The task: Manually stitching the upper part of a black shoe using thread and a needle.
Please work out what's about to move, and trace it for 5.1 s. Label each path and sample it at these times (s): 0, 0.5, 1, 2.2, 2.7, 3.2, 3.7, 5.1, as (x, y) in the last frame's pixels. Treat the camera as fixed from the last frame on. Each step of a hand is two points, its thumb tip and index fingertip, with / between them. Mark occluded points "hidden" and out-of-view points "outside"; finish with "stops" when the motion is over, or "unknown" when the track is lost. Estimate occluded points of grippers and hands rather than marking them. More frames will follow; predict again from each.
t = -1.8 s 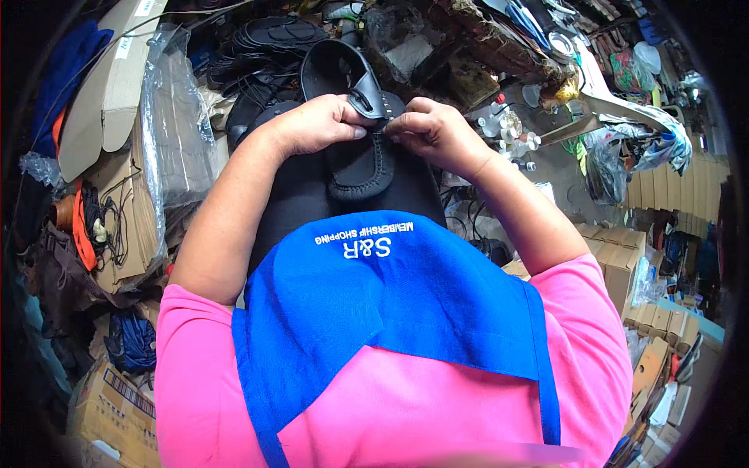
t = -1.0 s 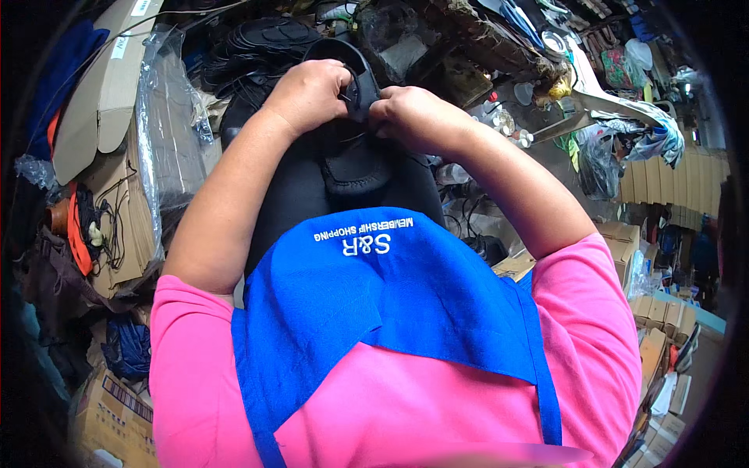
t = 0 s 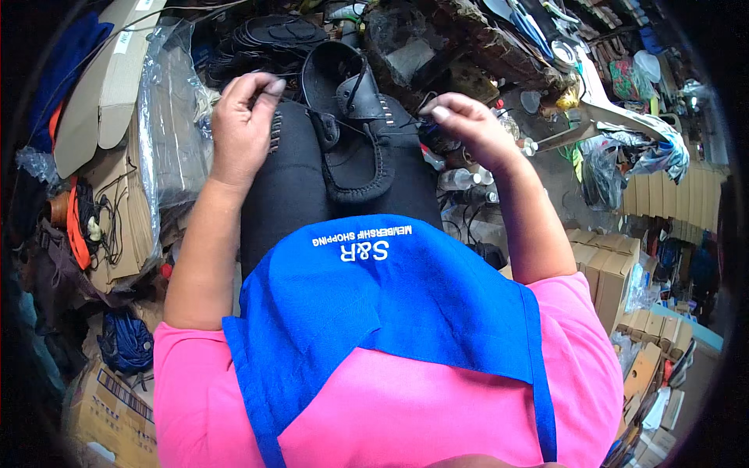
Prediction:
black thread: (380, 129) (372, 137) (399, 142) (406, 163) (405, 159) (402, 147) stops
left hand: (284, 89)/(288, 86) (274, 75)/(284, 98) (350, 105)/(332, 70) (356, 135)/(370, 108) (357, 132)/(369, 112) (367, 136)/(375, 122) (367, 134)/(376, 124) (370, 136)/(384, 122)
right hand: (441, 112)/(431, 114) (412, 158)/(431, 164) (418, 153)/(415, 164) (421, 157)/(416, 145) (418, 145)/(402, 135) (420, 138)/(404, 126) (414, 143)/(398, 134) (423, 142)/(403, 132)

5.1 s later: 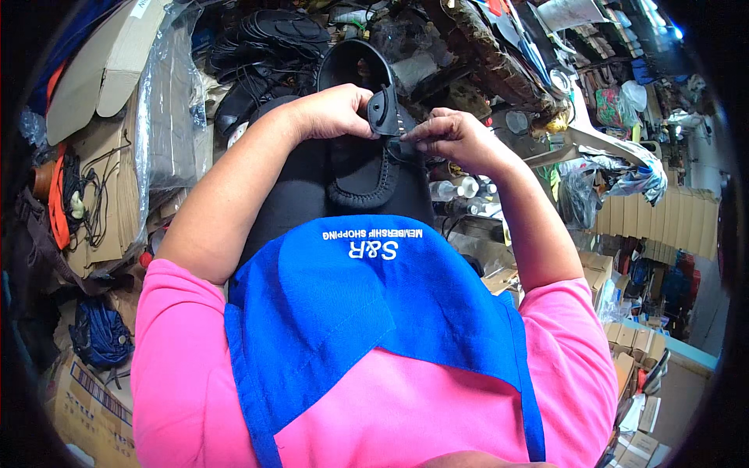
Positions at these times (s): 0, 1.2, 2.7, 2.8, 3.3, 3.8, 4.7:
sewing needle: (397, 139) (393, 138) (346, 162) (353, 159) (366, 150) (370, 149) (368, 140)
black thread: (401, 154) (403, 156) (365, 140) (367, 142) (392, 156) stops
left hand: (374, 139)/(387, 128) (373, 143)/(389, 134) (316, 161)/(333, 144) (329, 161)/(339, 152) (344, 154)/(349, 146) (343, 152)/(350, 142) (341, 144)/(348, 139)
right hand: (423, 151)/(406, 139) (414, 144)/(401, 138) (404, 167)/(388, 145) (406, 166)/(390, 145) (406, 145)/(391, 137) (422, 150)/(394, 138) (410, 144)/(392, 138)

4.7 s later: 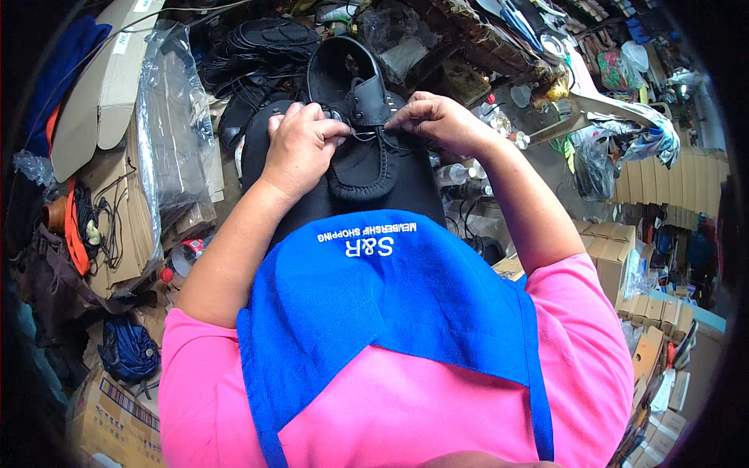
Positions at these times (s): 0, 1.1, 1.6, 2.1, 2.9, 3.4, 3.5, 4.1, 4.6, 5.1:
left hand: (338, 141)/(344, 135) (346, 139)/(351, 133) (337, 146)/(345, 138) (351, 160)/(355, 146) (345, 144)/(346, 130) (365, 143)/(356, 133) (367, 142)/(357, 133) (364, 140)/(356, 130) (365, 142)/(358, 134) (345, 142)/(345, 134)
right hand: (407, 131)/(389, 127) (400, 137)/(383, 122) (400, 140)/(387, 123) (400, 144)/(386, 127) (396, 136)/(384, 124) (389, 134)/(387, 125) (386, 134)/(388, 126) (385, 132)/(393, 126) (386, 133)/(392, 128) (403, 130)/(408, 127)

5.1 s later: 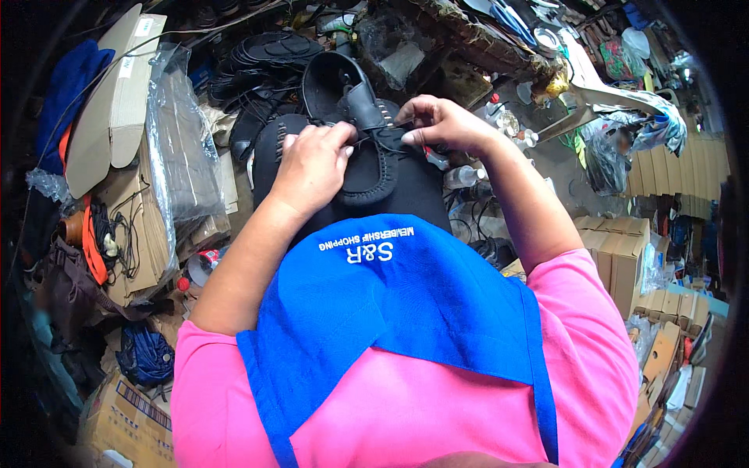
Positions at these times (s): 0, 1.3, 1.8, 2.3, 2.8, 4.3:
sewing needle: hidden (273, 142) (185, 155) hidden hidden hidden
black thread: (386, 140) (377, 132) (397, 126) (391, 128) hidden hidden
left hand: (347, 152)/(346, 144) (257, 159)/(257, 157) (201, 161)/(203, 166) (359, 121)/(354, 86) (359, 135)/(367, 112) (362, 135)/(378, 128)
right hand: (403, 136)/(408, 133) (463, 80)/(456, 82) (514, 78)/(505, 82) (407, 116)/(395, 110) (397, 132)/(391, 123) (417, 143)/(390, 132)

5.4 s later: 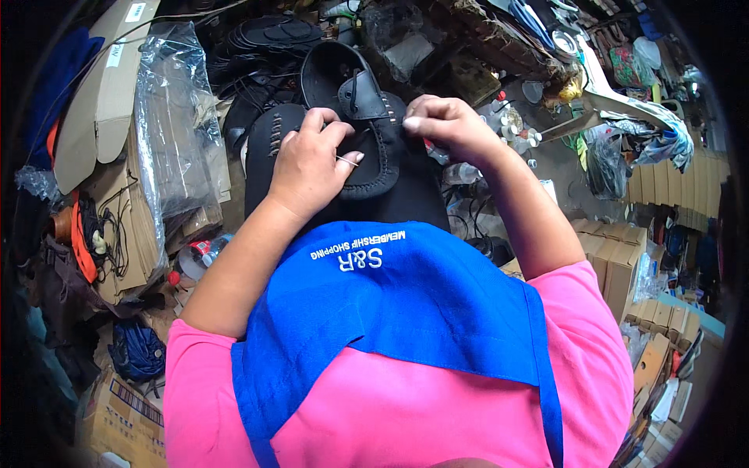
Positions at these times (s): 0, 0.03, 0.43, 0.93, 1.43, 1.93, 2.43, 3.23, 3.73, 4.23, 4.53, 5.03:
black thread: (396, 126) (394, 123) (376, 125) (380, 128) (396, 140) (412, 145) (427, 138) (455, 124) (386, 115) (307, 114) (293, 119) (387, 133)
left hand: (353, 154)/(344, 138) (352, 152)/(343, 137) (292, 113)/(290, 105) (287, 67)/(312, 90) (255, 111)/(258, 93) (377, 124)/(380, 110) (373, 123)/(374, 112) (339, 95)/(327, 83) (329, 107)/(336, 90) (228, 48)/(249, 35) (235, 119)/(230, 125) (256, 193)/(235, 203)
right hand: (410, 123)/(414, 128) (417, 113)/(417, 122) (421, 115)/(414, 119) (397, 143)/(417, 147) (402, 159)/(422, 166) (462, 113)/(442, 118) (397, 150)/(404, 144) (582, 99)/(571, 84) (392, 128)/(387, 74) (370, 140)/(381, 84) (392, 134)/(394, 93) (462, 124)/(478, 122)

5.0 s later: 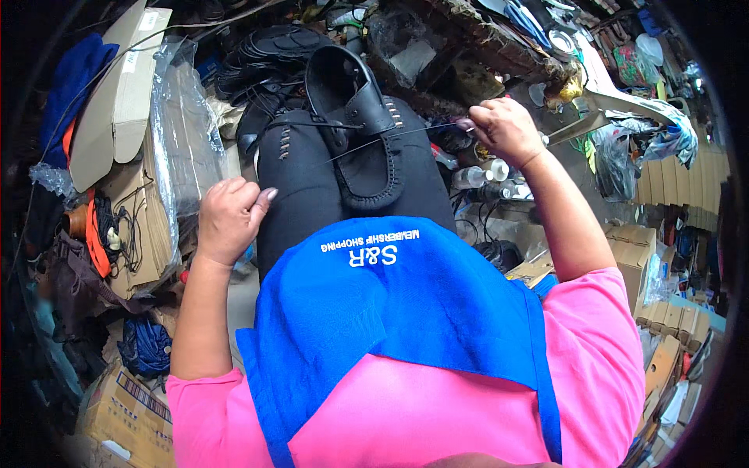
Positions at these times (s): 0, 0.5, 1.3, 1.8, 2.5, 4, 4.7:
sewing needle: hidden hidden hidden (410, 112) (397, 132) (472, 107) (402, 132)
black thread: (392, 136) (399, 141) (324, 159) (328, 159) (333, 160) (437, 118) (411, 140)
left hand: (268, 194)/(247, 203) (251, 191)/(251, 189) (356, 145)/(370, 106) (363, 145)/(368, 136) (374, 134)/(373, 124) (382, 142)/(391, 124) (381, 137)/(389, 125)
right hand: (466, 126)/(481, 123) (458, 147)/(465, 145) (416, 108)/(413, 104) (424, 122)/(418, 111) (413, 135)/(407, 127) (492, 115)/(483, 107) (417, 134)/(412, 128)

